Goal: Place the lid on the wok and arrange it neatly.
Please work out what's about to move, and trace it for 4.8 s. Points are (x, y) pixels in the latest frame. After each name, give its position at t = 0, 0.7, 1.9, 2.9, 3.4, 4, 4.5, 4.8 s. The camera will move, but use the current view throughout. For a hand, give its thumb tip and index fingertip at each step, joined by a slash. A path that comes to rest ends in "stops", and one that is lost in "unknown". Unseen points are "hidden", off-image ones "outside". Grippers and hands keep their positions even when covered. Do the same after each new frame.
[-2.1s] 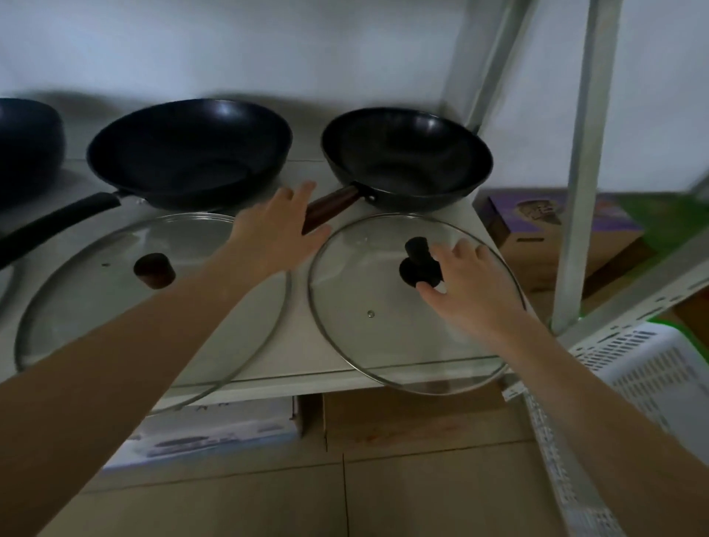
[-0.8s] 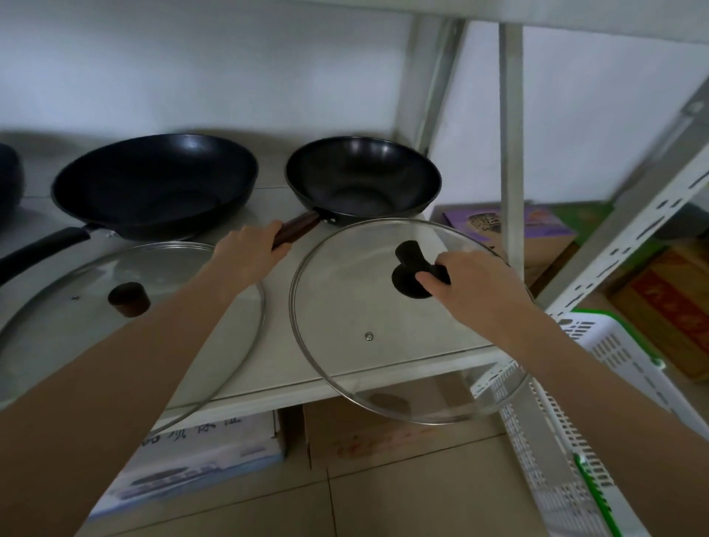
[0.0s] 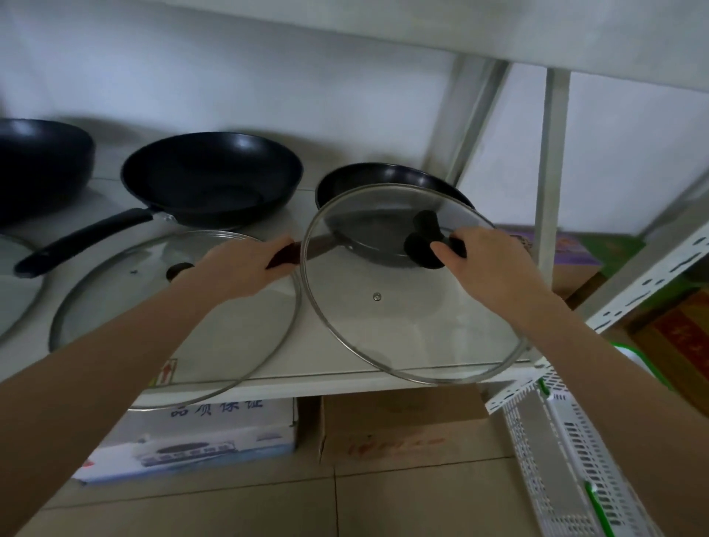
black wok with brown wooden handle: (393, 210) (392, 241) (390, 255) (390, 255) (393, 255) (390, 252) (386, 239) (395, 220)
glass lid with curved black handle: (419, 283) (403, 254) (397, 239) (392, 245) (394, 246) (392, 243) (389, 229) (397, 211)
left hand: (294, 263)/(292, 250) (271, 264)/(275, 247) (239, 266)/(238, 257) (242, 268)/(240, 257) (245, 268)/(242, 260) (273, 283)/(267, 269) (359, 307)/(347, 317) (384, 281)/(377, 298)
right hand: (435, 240)/(456, 258) (413, 215)/(432, 228) (403, 196)/(423, 210) (397, 201)/(417, 213) (400, 205)/(421, 218) (397, 199)/(405, 183) (406, 218)/(410, 199) (413, 249)/(420, 243)

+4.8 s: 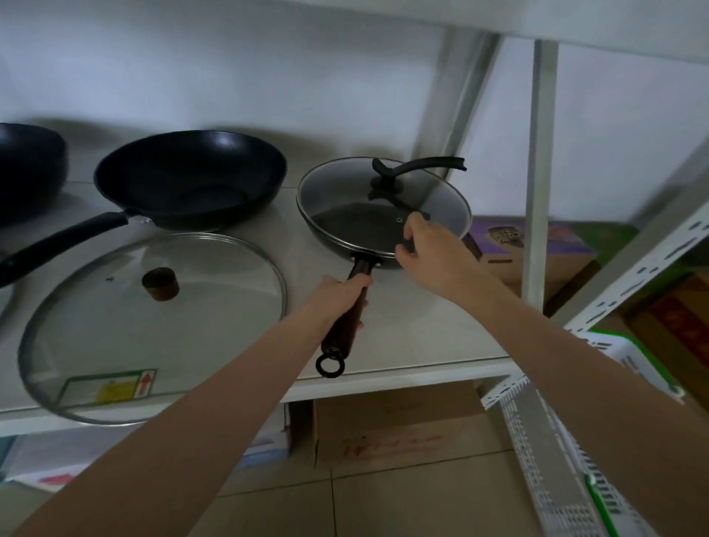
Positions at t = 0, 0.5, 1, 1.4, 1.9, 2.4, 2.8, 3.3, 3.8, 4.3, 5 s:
black wok with brown wooden handle: (382, 215) (374, 201) stops
glass lid with curved black handle: (383, 205) (374, 191) stops
black wok with black handle: (191, 179) (191, 179) (191, 179) (191, 179) (191, 179) (191, 179) (183, 179) (184, 176) (182, 176) (188, 179) (192, 202)
glass lid with brown knob: (153, 326) (153, 326) (153, 326) (153, 326) (153, 326) (153, 326) (165, 325) (176, 334) (209, 316) (241, 255) (210, 260)
left hand: (371, 279)/(363, 297) (373, 233)/(413, 268) (372, 250)/(364, 256) (335, 275)/(320, 231) (181, 280)/(153, 218) (41, 283)/(1, 227) (76, 254)/(51, 240) (76, 233)/(65, 237) (71, 234)/(60, 239) (98, 212)/(85, 239) (33, 229)/(47, 212)
right hand: (399, 244)/(406, 238) (398, 255)/(386, 251) (379, 269)/(384, 259) (394, 287)/(397, 260) (261, 255)/(262, 198) (123, 298)/(161, 262) (132, 276)/(174, 260) (155, 281)/(168, 280) (176, 254)/(186, 254) (202, 185)/(226, 180) (180, 195)/(202, 194)

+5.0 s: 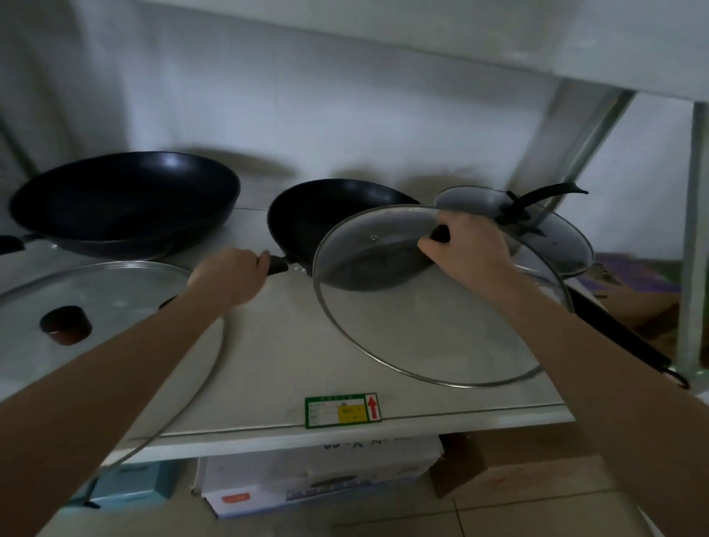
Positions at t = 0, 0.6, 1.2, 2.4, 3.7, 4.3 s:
black wok with black handle: (352, 233) (354, 253) (354, 272) (355, 277) (348, 237) (345, 230)
glass lid with brown knob: (443, 293) (393, 281) (379, 278) (356, 270) (348, 227) (346, 222)
left hand: (261, 256)/(260, 240) (234, 267)/(234, 261) (216, 271)/(210, 270) (234, 269)/(206, 301) (358, 285)/(364, 306) (364, 273)/(376, 291)
right hand: (423, 234)/(434, 233) (374, 227)/(389, 232) (360, 228)/(375, 231) (339, 224)/(368, 192) (327, 215)/(353, 188) (337, 241)/(356, 205)

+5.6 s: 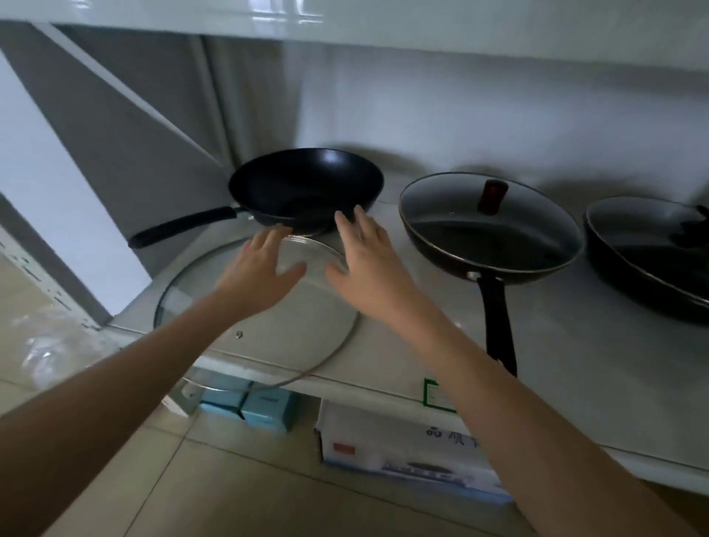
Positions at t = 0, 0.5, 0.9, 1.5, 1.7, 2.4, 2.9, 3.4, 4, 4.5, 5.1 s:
black wok with black handle: (306, 190) (306, 190) (306, 190) (299, 188) (298, 187) (299, 189) (293, 200) (298, 216) (304, 220) (301, 219) (292, 216)
glass lid with brown knob: (257, 311) (257, 311) (258, 315) (280, 324) (315, 323) (329, 250) (310, 239) (291, 228) (289, 211) (294, 210) (282, 205)
left hand: (302, 261)/(287, 224) (223, 263)/(216, 215) (212, 240)/(203, 197) (215, 218)/(199, 221) (220, 217)/(201, 221) (213, 208)/(214, 214) (194, 232)/(200, 232) (181, 243)/(192, 239) (188, 246)/(195, 240) (187, 243)/(191, 245) (210, 248)/(201, 270)
right hand: (325, 260)/(339, 208) (228, 277)/(260, 246) (239, 267)/(270, 255) (268, 273)/(278, 269) (289, 266)/(298, 264) (326, 189)/(336, 190) (300, 181)/(313, 186) (278, 179)/(295, 180) (284, 174)/(292, 175) (287, 171)/(302, 170) (274, 178)/(296, 162)

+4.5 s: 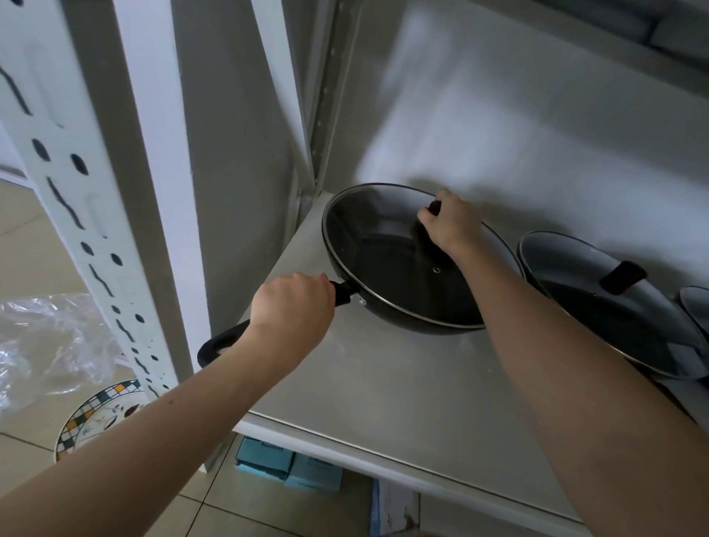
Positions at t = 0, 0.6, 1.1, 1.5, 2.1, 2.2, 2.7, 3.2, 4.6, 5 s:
black wok with brown wooden handle: (696, 316) (696, 316) (696, 316) (696, 316) (696, 316) (696, 316) (696, 316) (696, 316) outside outside
glass lid with curved black handle: (697, 308) (697, 308) (697, 308) (697, 308) (697, 308) (697, 308) (697, 308) (697, 308) outside outside
black wok with black handle: (613, 312) (613, 312) (613, 312) (613, 312) (622, 317) (625, 318) (628, 328) (644, 335) (659, 340) (672, 345)
glass lid with brown knob: (616, 303) (616, 303) (616, 303) (616, 303) (625, 307) (626, 307) (631, 317) (646, 323) (665, 331) (678, 337)
black wok with black handle: (419, 265) (418, 263) (421, 265) (450, 266) (459, 268) (459, 267) (458, 270) (469, 272) (548, 302) (548, 302)
glass lid with brown knob: (422, 256) (420, 252) (435, 258) (468, 261) (477, 263) (477, 262) (474, 263) (483, 264) (557, 291) (557, 291)
left hand: (312, 288)/(307, 286) (364, 307)/(334, 329) (421, 353)/(413, 361) (443, 352)/(446, 370) (448, 347)/(419, 345) (442, 344)/(414, 349) (441, 343)/(408, 344) (449, 343)/(402, 323) (691, 472)/(681, 405) (701, 471)/(688, 414)
right hand: (424, 208)/(435, 209) (418, 218)/(440, 202) (483, 276)/(491, 236) (599, 348)/(612, 301) (668, 413)/(672, 405) (672, 412)/(672, 404) (682, 431)/(676, 405) (696, 433)/(693, 432) outside outside

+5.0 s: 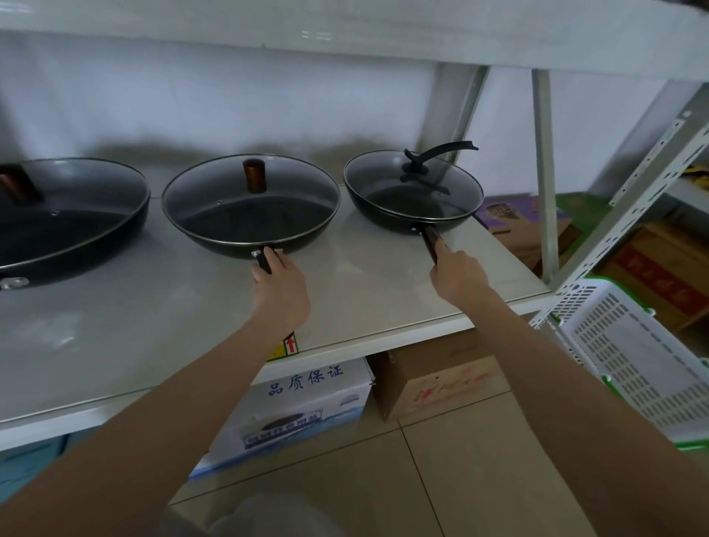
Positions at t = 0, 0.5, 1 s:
left hand: (293, 287)/(281, 252) (294, 287)/(276, 246) (308, 243)/(301, 190)
right hand: (438, 263)/(440, 231) (453, 272)/(454, 249) (413, 227)/(421, 192)

